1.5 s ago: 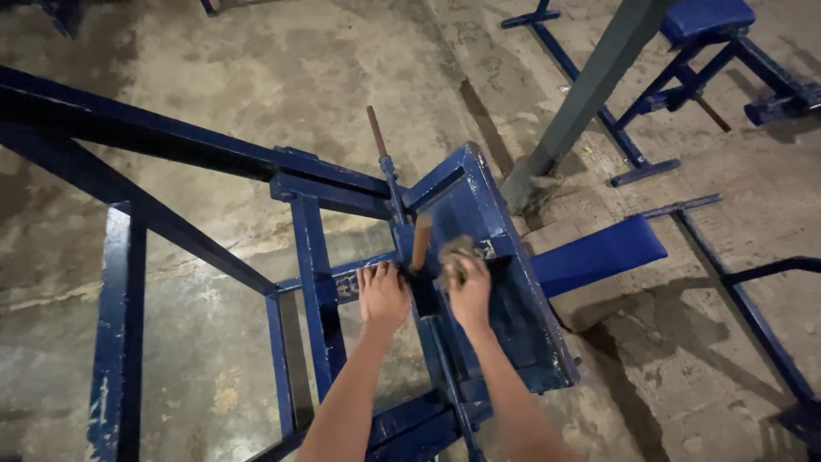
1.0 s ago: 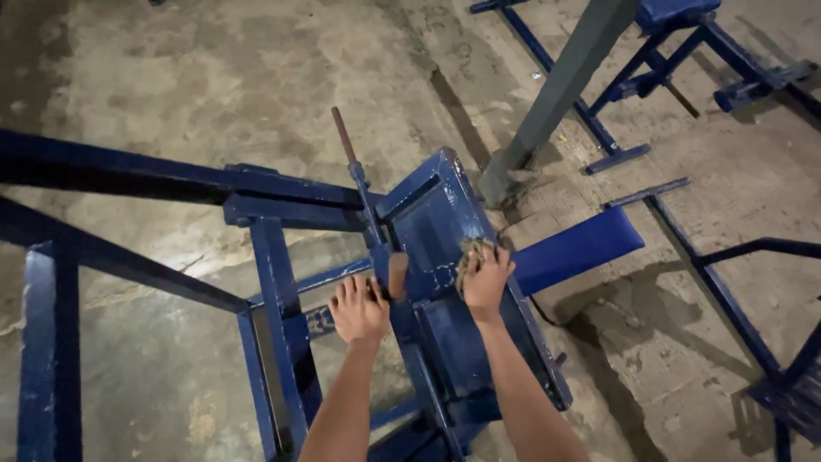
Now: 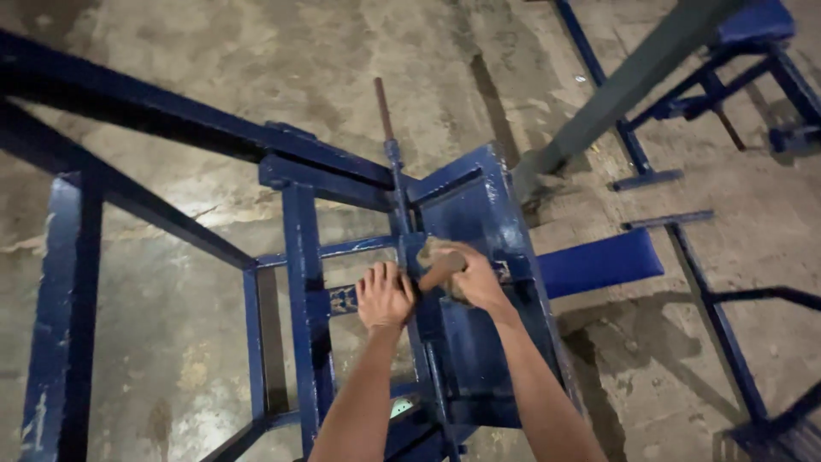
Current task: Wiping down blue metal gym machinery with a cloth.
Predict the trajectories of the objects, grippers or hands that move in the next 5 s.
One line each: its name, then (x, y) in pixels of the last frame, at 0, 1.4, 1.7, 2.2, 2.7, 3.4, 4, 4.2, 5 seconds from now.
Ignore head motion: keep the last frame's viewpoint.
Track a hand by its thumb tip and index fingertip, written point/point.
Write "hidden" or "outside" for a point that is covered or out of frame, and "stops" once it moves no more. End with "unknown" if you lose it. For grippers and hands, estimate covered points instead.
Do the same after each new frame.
brownish-gray cleaning cloth: (440, 261) (456, 283) (487, 282) (441, 302) (448, 457) outside outside outside outside
left hand: (402, 273)/(392, 269) (399, 281)/(390, 276) (397, 281)/(386, 274) (414, 313)/(395, 282) (441, 424)/(441, 406) outside outside outside outside
right hand: (445, 270)/(435, 255) (460, 271)/(462, 263) (485, 283)/(495, 274) (434, 308)/(445, 298) (461, 440)/(452, 423) outside outside outside outside

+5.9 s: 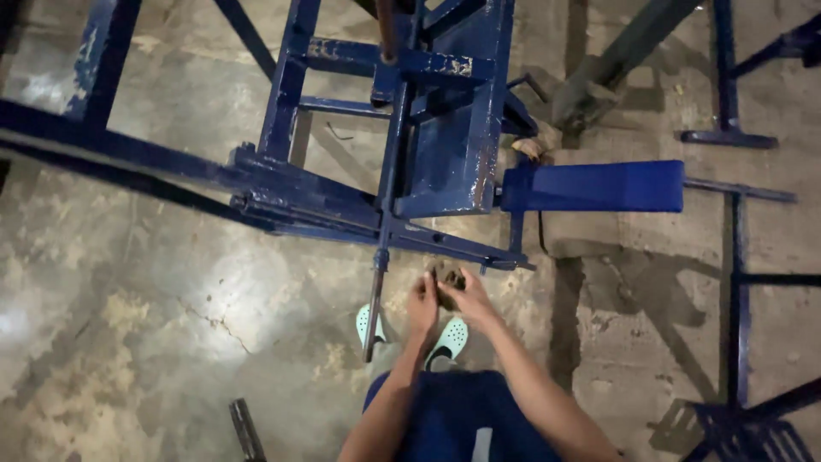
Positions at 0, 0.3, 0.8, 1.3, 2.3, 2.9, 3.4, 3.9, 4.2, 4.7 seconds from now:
brownish-gray cleaning cloth: (445, 281) (467, 250) (487, 185) (479, 155) (481, 166) (482, 161) (459, 210) (406, 227) (405, 231) (405, 211)
left hand: (426, 277)/(419, 274) (454, 249)/(448, 255) (467, 206)/(464, 199) (480, 173)/(473, 170) (459, 187)/(458, 185) (442, 197)/(445, 195) (404, 229)/(410, 227) (385, 264)/(392, 261) (393, 239)/(396, 239) (407, 207)/(399, 202)
right hand: (440, 285)/(459, 267) (467, 248)/(479, 232) (476, 203)/(511, 174) (474, 172)/(486, 145) (480, 177)/(471, 155) (483, 175)/(474, 151) (439, 230)/(426, 226) (397, 233)/(384, 226) (411, 228)/(407, 226) (427, 178)/(426, 167)

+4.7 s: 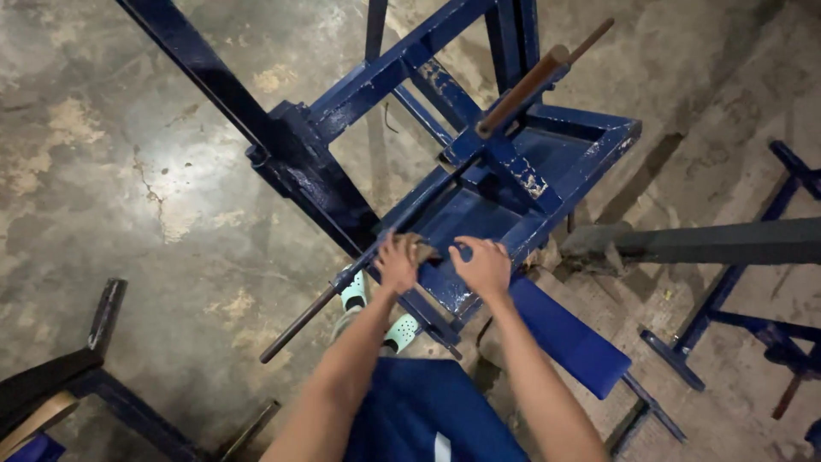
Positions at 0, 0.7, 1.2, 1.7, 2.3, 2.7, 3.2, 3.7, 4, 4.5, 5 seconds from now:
brownish-gray cleaning cloth: (413, 249) (445, 284) (405, 244) (454, 280) (508, 247) (485, 260) (502, 265) (514, 282) (512, 281) (576, 251) (514, 298)
left hand: (417, 248)/(414, 237) (449, 281)/(451, 264) (406, 240)/(405, 231) (468, 294)/(465, 277) (514, 278)/(523, 242) (488, 266)/(475, 248) (490, 271)/(485, 261) (472, 255)/(464, 262) (497, 255)/(489, 248) (520, 200)/(509, 201) (462, 314)/(461, 296)
right hand: (454, 248)/(460, 237) (466, 236)/(471, 242) (470, 232)/(474, 239) (473, 232)/(475, 239) (532, 260)/(532, 255) (498, 268)/(499, 260) (527, 273)/(524, 275) (571, 271)/(563, 270) (558, 275)/(554, 267) (646, 268)/(660, 241) (565, 305)/(558, 303)

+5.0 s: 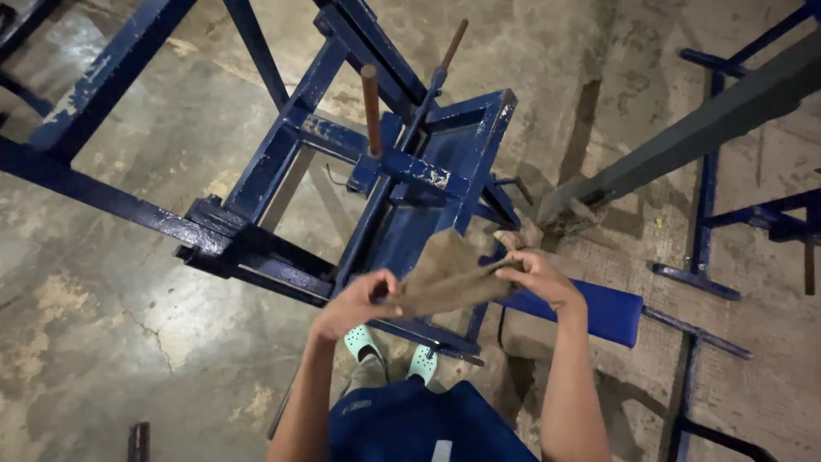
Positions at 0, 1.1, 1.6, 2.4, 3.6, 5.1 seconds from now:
brownish-gray cleaning cloth: (446, 278) (439, 265) (461, 198) (452, 237) (455, 237) (467, 242)
left hand: (400, 310)/(392, 295) (434, 250)/(421, 246) (430, 202)/(414, 187) (425, 238)/(428, 194) (421, 249)/(427, 238) (461, 285)/(475, 276)
right hand: (498, 267)/(497, 268) (467, 269)/(459, 271) (502, 197)/(508, 184) (484, 238)/(488, 221) (483, 257)/(482, 248) (487, 248)/(471, 245)

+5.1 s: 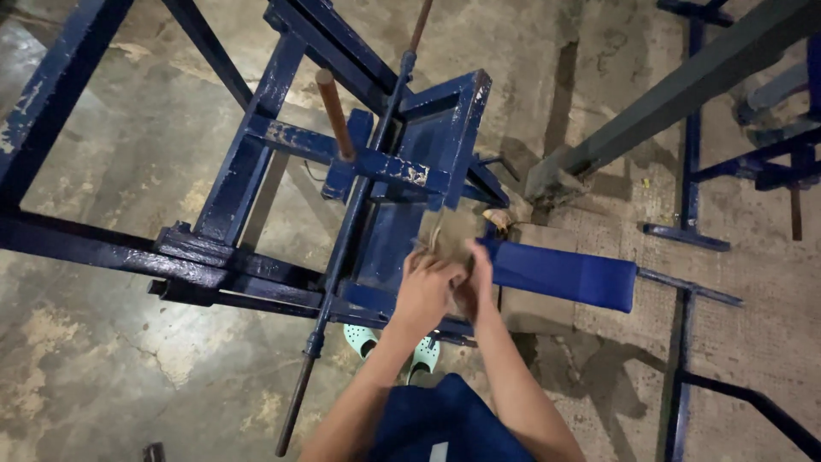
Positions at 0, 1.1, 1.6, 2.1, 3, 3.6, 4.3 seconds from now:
brownish-gray cleaning cloth: (450, 241) (435, 216) (423, 255) (428, 242) (455, 171) (406, 278) (340, 297)
left hand: (448, 288)/(461, 278) (391, 268)/(393, 262) (381, 266)/(388, 262) (393, 251)/(400, 243) (447, 196)/(438, 178) (351, 292)/(363, 292) (312, 315)/(324, 313)
right hand: (472, 244)/(456, 242) (414, 224)/(445, 197) (404, 272)/(430, 240) (414, 251)/(442, 226) (442, 181)/(464, 159) (398, 291)/(395, 276) (344, 307)/(335, 302)

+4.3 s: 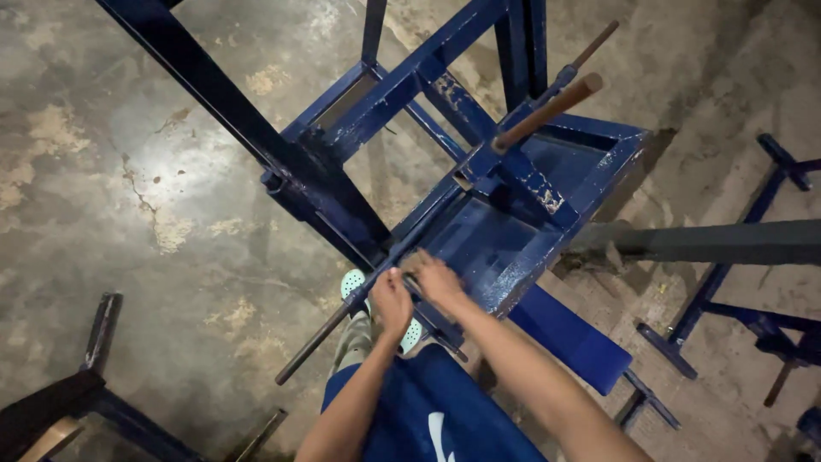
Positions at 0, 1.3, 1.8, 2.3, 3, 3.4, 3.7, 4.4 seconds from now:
brownish-gray cleaning cloth: (416, 263) (443, 237) (469, 260) (460, 207) (457, 238) (485, 212) (499, 228) (436, 229)
left hand: (393, 269)/(399, 272) (437, 257)/(428, 237) (436, 251)/(430, 236) (442, 251)/(438, 226) (442, 243)/(425, 213) (442, 246)/(429, 220) (441, 248)/(430, 225) (410, 244)/(405, 230)
right hand: (416, 274)/(407, 266) (443, 256)/(433, 238) (459, 279)/(440, 263) (454, 221)/(453, 210) (440, 233)/(434, 225) (481, 215)/(485, 210) (489, 237)/(483, 232) (438, 228)/(441, 220)

